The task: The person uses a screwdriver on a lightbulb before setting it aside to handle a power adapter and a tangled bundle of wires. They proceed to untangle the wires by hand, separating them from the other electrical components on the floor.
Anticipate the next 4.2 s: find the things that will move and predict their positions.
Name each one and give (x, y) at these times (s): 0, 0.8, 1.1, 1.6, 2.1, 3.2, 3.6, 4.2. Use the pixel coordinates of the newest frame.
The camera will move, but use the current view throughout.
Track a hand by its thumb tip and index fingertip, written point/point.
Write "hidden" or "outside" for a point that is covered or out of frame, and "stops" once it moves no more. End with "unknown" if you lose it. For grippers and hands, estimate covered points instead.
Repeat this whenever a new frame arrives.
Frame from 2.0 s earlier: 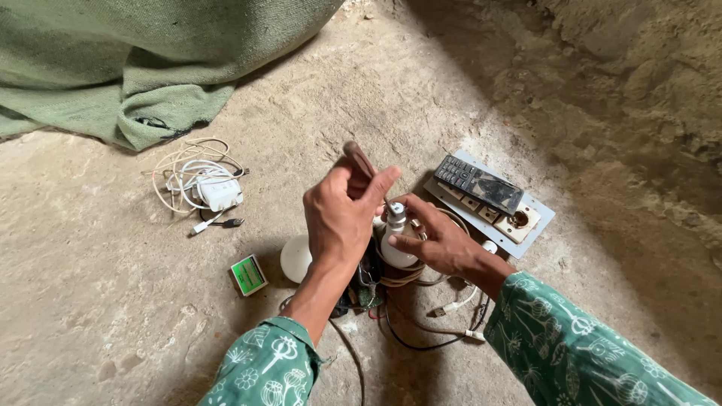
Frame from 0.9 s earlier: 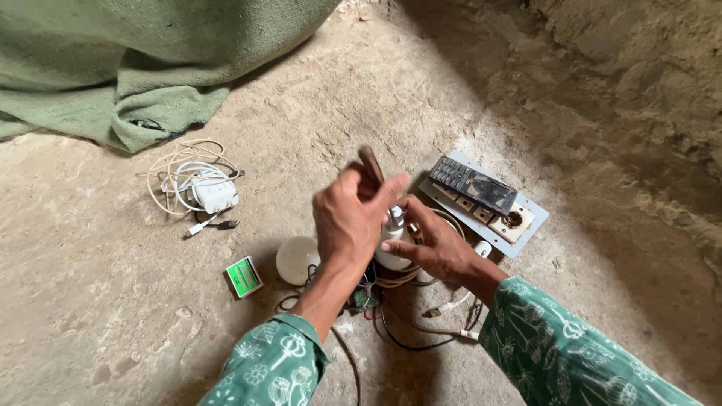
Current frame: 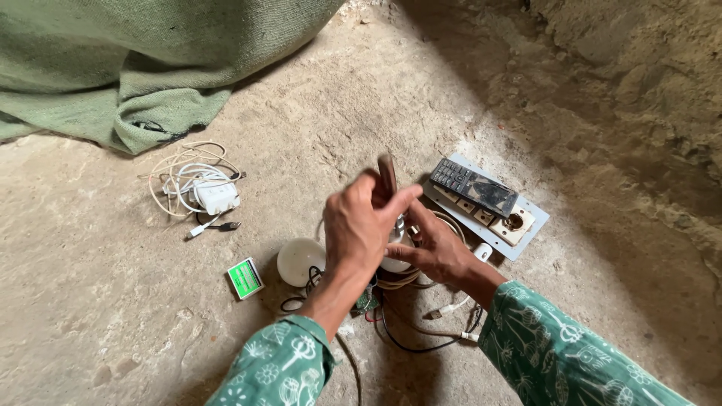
brown-handled screwdriver: (390, 185) (388, 169) (375, 170) (373, 173) (378, 166) (393, 173) (388, 170) (370, 165)
left hand: (412, 190)/(385, 202) (413, 168)/(386, 184) (395, 163)/(371, 184) (391, 164)/(376, 188) (390, 163)/(383, 178) (409, 171)/(397, 187) (405, 167)/(391, 190) (382, 158)/(373, 176)
right hand: (381, 255)/(387, 194) (381, 258)/(402, 201) (380, 260)/(401, 205) (381, 259)/(405, 204) (377, 259)/(389, 212) (378, 254)/(378, 212) (377, 255)/(382, 211) (379, 258)/(377, 220)

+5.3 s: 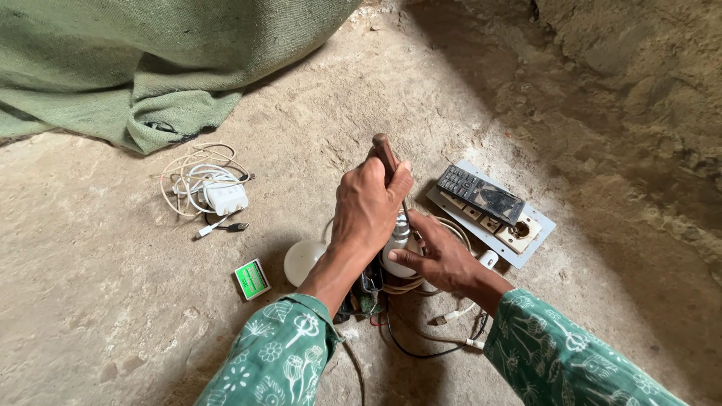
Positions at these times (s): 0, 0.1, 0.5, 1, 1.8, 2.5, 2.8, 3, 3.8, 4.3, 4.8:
brown-handled screwdriver: (393, 171) (390, 171) (378, 170) (389, 170) (389, 171) (391, 171) (381, 170) (376, 169) (378, 173) (385, 175) (396, 178)
left hand: (409, 166)/(394, 186) (408, 165)/(393, 186) (394, 162)/(383, 185) (404, 164)/(391, 185) (407, 165)/(389, 185) (413, 162)/(391, 184) (401, 160)/(385, 186) (392, 160)/(380, 185) (398, 166)/(382, 189) (402, 171)/(384, 197) (414, 177)/(394, 193)

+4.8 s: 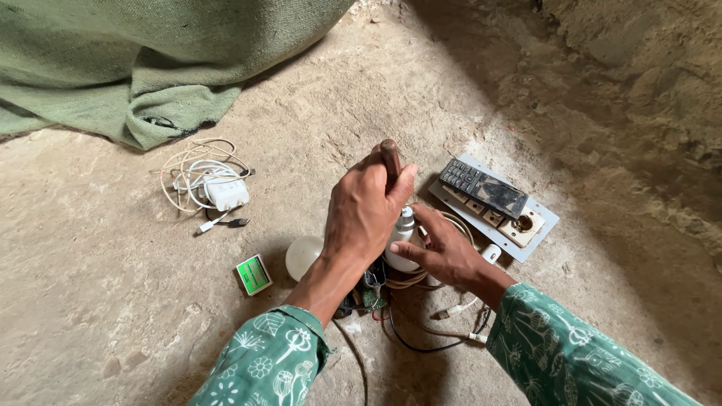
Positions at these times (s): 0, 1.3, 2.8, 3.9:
brown-handled screwdriver: (394, 174) (399, 181) (394, 182) (368, 172)
left hand: (413, 172)/(393, 189) (420, 171)/(398, 178) (410, 178)/(399, 166) (380, 157)/(375, 165)
right hand: (392, 248)/(407, 206) (388, 253)/(397, 202) (392, 264)/(387, 231) (392, 263)/(389, 223)

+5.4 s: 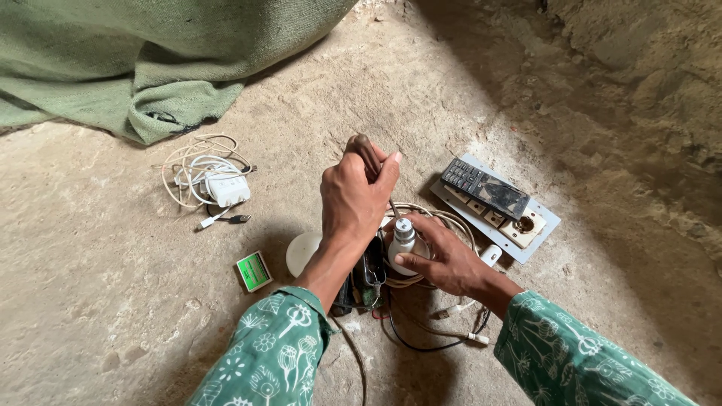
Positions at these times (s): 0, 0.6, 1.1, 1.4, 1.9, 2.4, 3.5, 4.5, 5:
left hand: (396, 155)/(383, 163) (395, 152)/(385, 161) (406, 159)/(379, 171) (408, 156)/(370, 178) (416, 161)/(375, 185) (414, 158)/(373, 180) (414, 175)/(389, 177) stops
right hand: (395, 260)/(394, 223) (392, 262)/(387, 238) (393, 258)/(393, 221) (393, 258)/(395, 221) (394, 258)/(403, 215) (393, 256)/(402, 215) (392, 258)/(390, 220) (393, 258)/(392, 230) (395, 257)/(393, 228)

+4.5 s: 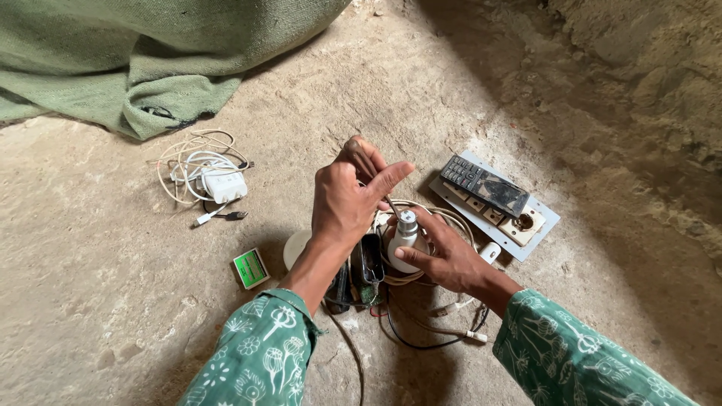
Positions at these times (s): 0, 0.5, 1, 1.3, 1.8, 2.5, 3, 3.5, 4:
left hand: (407, 166)/(384, 169) (410, 169)/(385, 171) (402, 166)/(380, 171) (402, 166)/(381, 173) (406, 170)/(384, 173) (411, 176)/(386, 177) stops

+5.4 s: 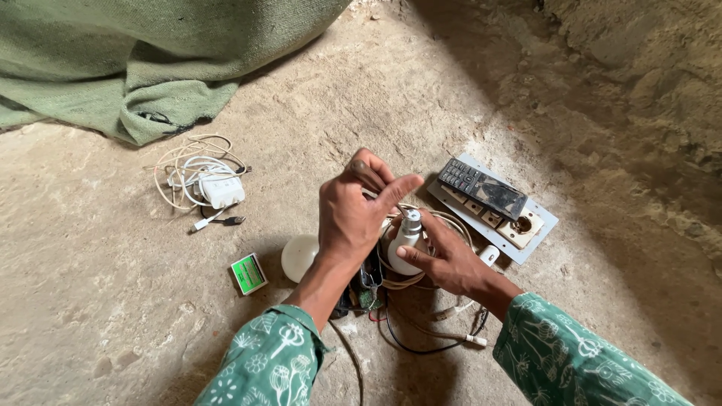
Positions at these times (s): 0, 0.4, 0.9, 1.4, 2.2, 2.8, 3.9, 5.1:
brown-handled screwdriver: (380, 186) (380, 185) (379, 185) (378, 184) (376, 182) (371, 181) (368, 185) (372, 220)
white lightbulb with metal base: (408, 244) (407, 245) (407, 244) (408, 245) (406, 245) (408, 243) (405, 246) (442, 231)
left hand: (413, 179)/(388, 181) (415, 178)/(386, 182) (413, 176)/(387, 182) (412, 175)/(385, 181) (409, 171)/(384, 181) (403, 162)/(378, 185) (401, 170)/(381, 181) (422, 212)/(427, 209)
right hand: (397, 251)/(395, 238) (396, 254)/(395, 232) (395, 254)/(394, 237) (394, 253)/(393, 237) (396, 254)/(394, 235) (395, 253)/(394, 230) (391, 255)/(389, 237) (418, 251)/(427, 206)

